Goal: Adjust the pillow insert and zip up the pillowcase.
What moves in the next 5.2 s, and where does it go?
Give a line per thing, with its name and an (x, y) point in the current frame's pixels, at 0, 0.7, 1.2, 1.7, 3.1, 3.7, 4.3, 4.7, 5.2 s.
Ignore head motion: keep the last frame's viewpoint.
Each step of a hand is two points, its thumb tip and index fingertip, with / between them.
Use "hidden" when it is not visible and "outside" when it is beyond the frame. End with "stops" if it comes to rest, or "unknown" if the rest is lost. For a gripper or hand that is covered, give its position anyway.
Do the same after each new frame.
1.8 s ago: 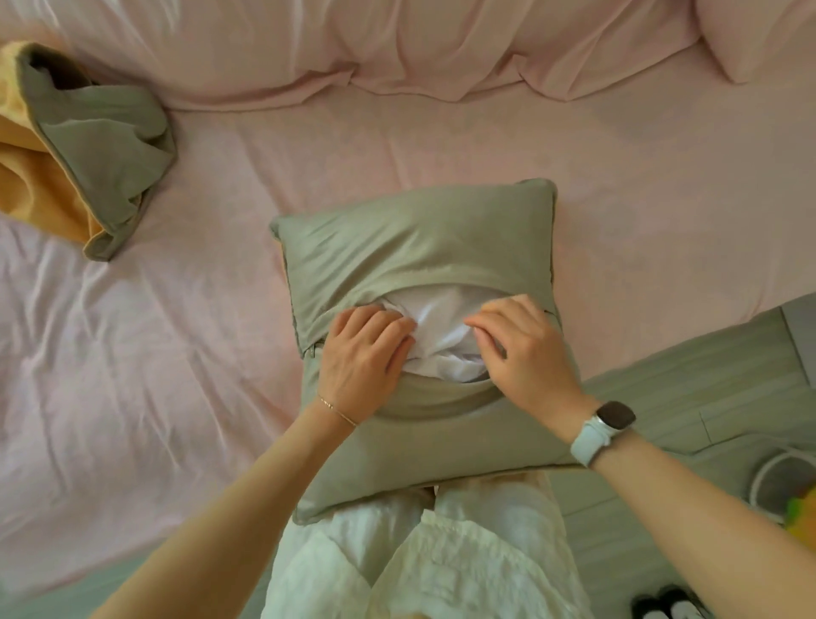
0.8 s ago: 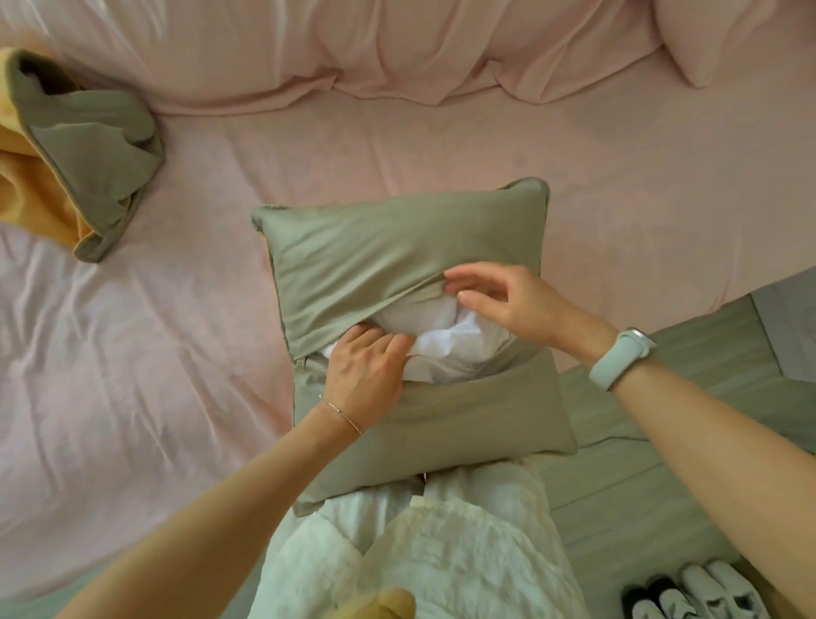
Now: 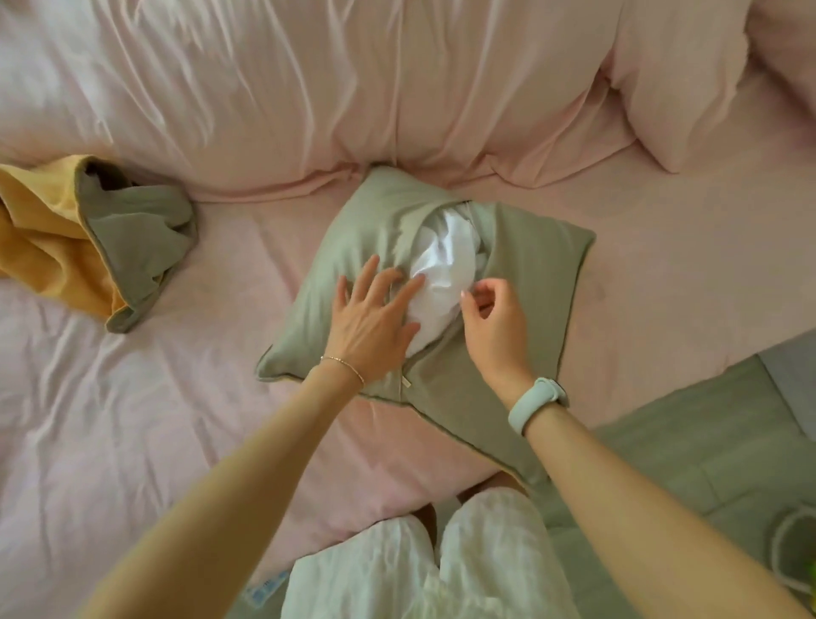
green and yellow pillow with white insert: (436, 313) (430, 327) (425, 330) (423, 326) (424, 323) (432, 332) stops
left hand: (411, 324)/(415, 284) (397, 347)/(418, 302) (388, 309)/(387, 312) (383, 297)/(381, 297) (398, 333)/(393, 336) (398, 344)/(382, 318) (394, 337)/(404, 320) (414, 367)/(415, 358) (444, 433)/(428, 414)
right hand: (463, 290)/(469, 288) (461, 335)/(447, 325) (487, 334)/(470, 329) (456, 328)/(460, 330) (443, 313)/(434, 303) (446, 341)/(441, 324) (456, 387)/(464, 387) (475, 383)/(479, 378) (492, 412)/(498, 405)

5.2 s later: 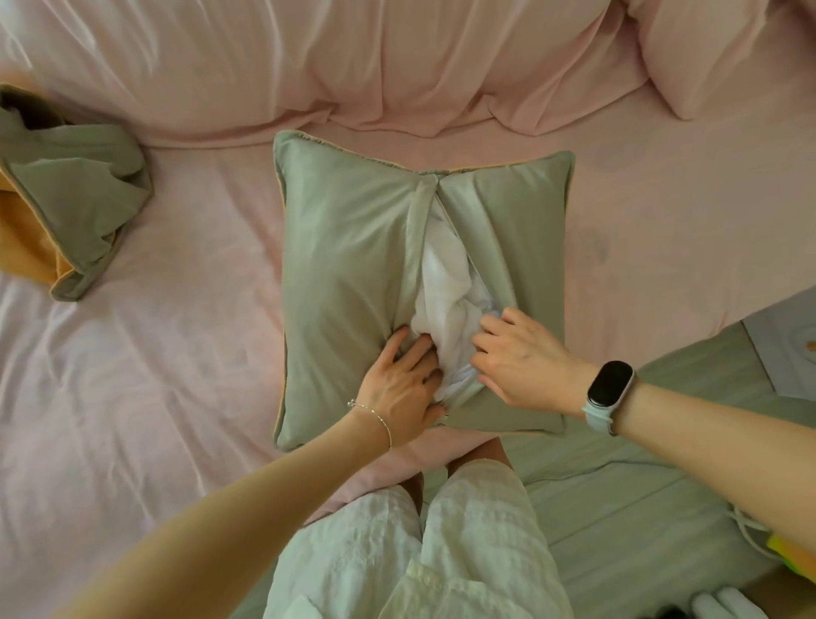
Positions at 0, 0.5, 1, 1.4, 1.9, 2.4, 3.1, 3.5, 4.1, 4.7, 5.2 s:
green and yellow pillow with white insert: (425, 294) (422, 293) (421, 292) (421, 294) (426, 292) (413, 290) (411, 291) (415, 291) (373, 292) stops
left hand: (440, 405)/(422, 385) (415, 372)/(422, 378) (393, 321)/(369, 290) (348, 297)/(350, 289) (349, 317)/(355, 311) (354, 301)/(357, 298) (365, 288)/(360, 279) (356, 284)/(359, 286) (353, 265)/(368, 258) (331, 285)/(324, 296) (339, 298)/(328, 307)
right hand: (491, 382)/(498, 375) (449, 315)/(430, 296) (409, 307)/(406, 270) (392, 328)/(368, 298) (411, 321)/(414, 321) (435, 349)/(403, 318) (430, 343)/(415, 328) (447, 289)/(441, 263) (401, 305)/(405, 293) (371, 285)/(366, 256) (375, 299)/(366, 272)

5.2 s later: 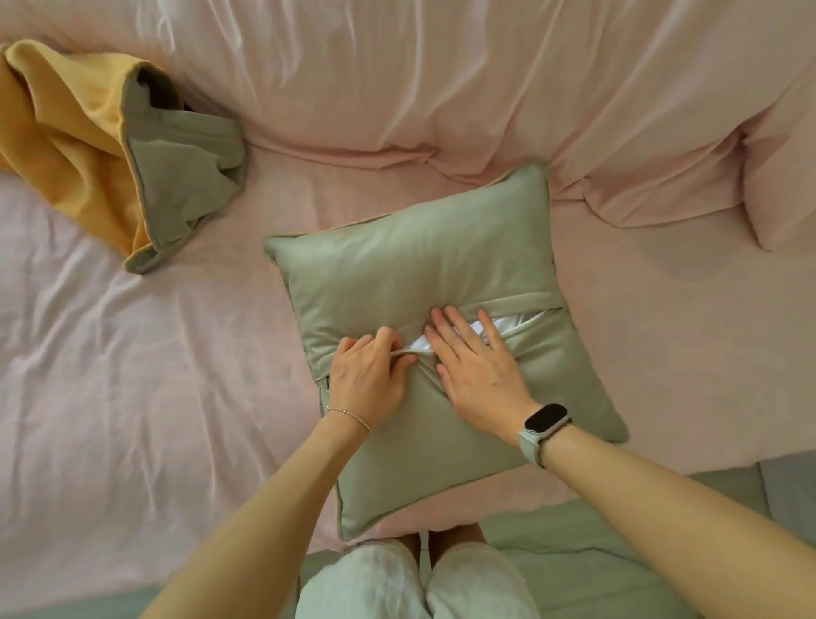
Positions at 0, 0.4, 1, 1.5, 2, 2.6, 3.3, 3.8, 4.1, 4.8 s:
green and yellow pillow with white insert: (436, 347) (455, 342) (452, 367) (433, 320) (448, 351) (465, 373) (475, 396) (483, 229) (420, 343) (401, 305)
left hand: (409, 351)/(393, 355) (375, 176)/(382, 167) (413, 328)/(399, 297) (367, 225)/(363, 236) (375, 229)/(361, 211) (412, 309)/(415, 296) (447, 351)/(401, 271) (457, 121)/(339, 142) (402, 338)/(375, 308) (376, 363)/(308, 305)
right hand: (441, 360)/(435, 326) (430, 147)/(425, 135) (446, 326)/(444, 283) (402, 205)/(410, 214) (416, 212)/(406, 191) (459, 299)/(439, 265) (483, 331)/(450, 242) (501, 126)/outside (504, 323)/(483, 285) (409, 271)/(412, 262)

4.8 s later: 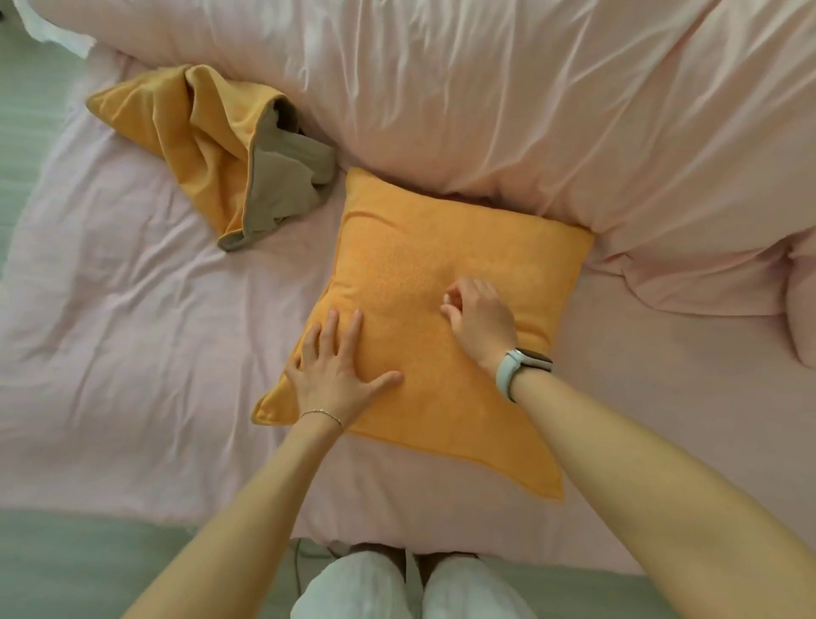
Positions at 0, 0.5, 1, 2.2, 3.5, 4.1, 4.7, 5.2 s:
green and yellow pillow with white insert: (433, 325) (425, 325) (423, 317) (448, 435) (433, 353) (436, 451) (452, 411) (450, 380)
left hand: (400, 369)/(356, 305) (371, 302)/(357, 283) (379, 316)/(347, 291) (459, 387)/(459, 341) (393, 262)/(383, 278) (415, 404)/(403, 357) (325, 295)/(323, 305) (363, 317)/(337, 298)
right hand: (447, 297)/(452, 291) (422, 316)/(424, 317) (378, 278)/(365, 240) (495, 386)/(512, 349) (417, 243)/(424, 263) (458, 405)/(458, 362) (573, 308)/(589, 322) (390, 312)/(390, 275)

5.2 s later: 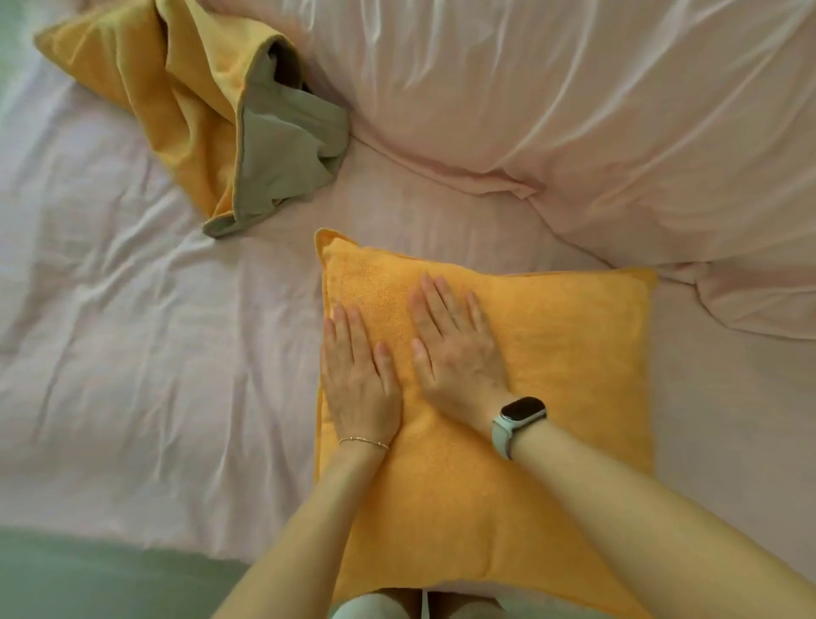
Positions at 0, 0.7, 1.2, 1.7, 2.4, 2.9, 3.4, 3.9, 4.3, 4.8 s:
green and yellow pillow with white insert: (485, 421) (455, 343) (484, 395) (501, 403) (482, 359) (496, 420) (499, 416) (483, 438) (483, 454) (501, 364)
left hand: (380, 338)/(347, 309) (326, 282)/(318, 274) (379, 328)/(386, 330) (406, 349)/(397, 333) (368, 284)/(365, 280) (407, 372)/(372, 327) (479, 279)/(462, 247) (482, 315)/(449, 287) (454, 319)/(448, 320) (463, 222)/(435, 206)
right hand: (413, 333)/(415, 284) (338, 261)/(341, 254) (410, 306)/(400, 296) (440, 350)/(432, 323) (382, 280)/(380, 267) (527, 354)/(521, 308) (558, 278)/(568, 246) (497, 312)/(501, 270) (479, 325)/(488, 310) (519, 214)/(518, 196)

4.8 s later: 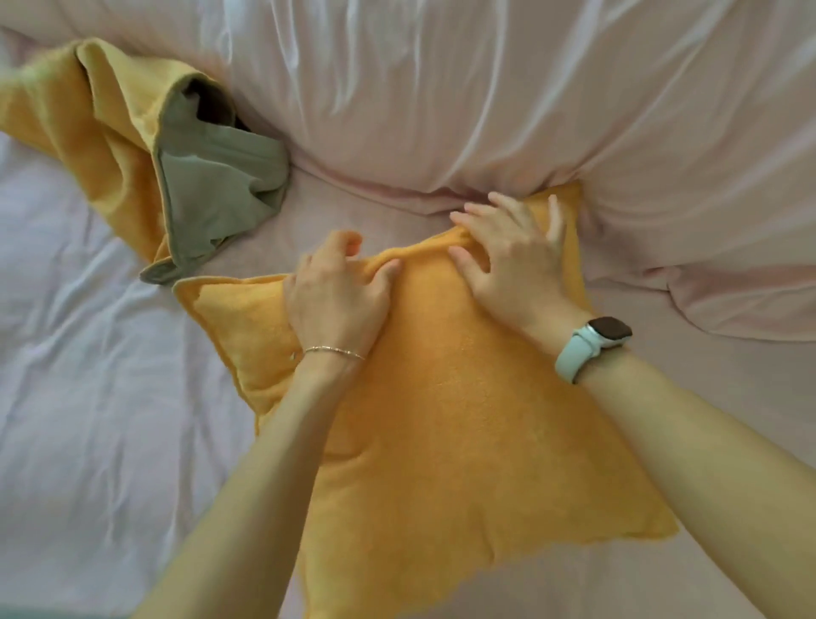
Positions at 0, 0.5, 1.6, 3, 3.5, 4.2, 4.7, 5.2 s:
green and yellow pillow with white insert: (446, 402) (439, 426) (444, 426) (462, 423) (441, 524) (499, 452) (501, 424) (479, 357)
left hand: (392, 253)/(364, 237) (426, 401)/(410, 345) (373, 357)/(355, 377) (460, 291)/(442, 283) (426, 435)/(416, 386) (369, 348)/(349, 323) (464, 318)/(462, 295) (476, 212)/(459, 227)
right hand: (449, 240)/(454, 218) (480, 404)/(490, 345) (425, 316)/(429, 309) (537, 306)/(535, 310) (534, 448)/(534, 413) (470, 310)/(471, 289) (488, 321)/(496, 314) (512, 221)/(508, 240)

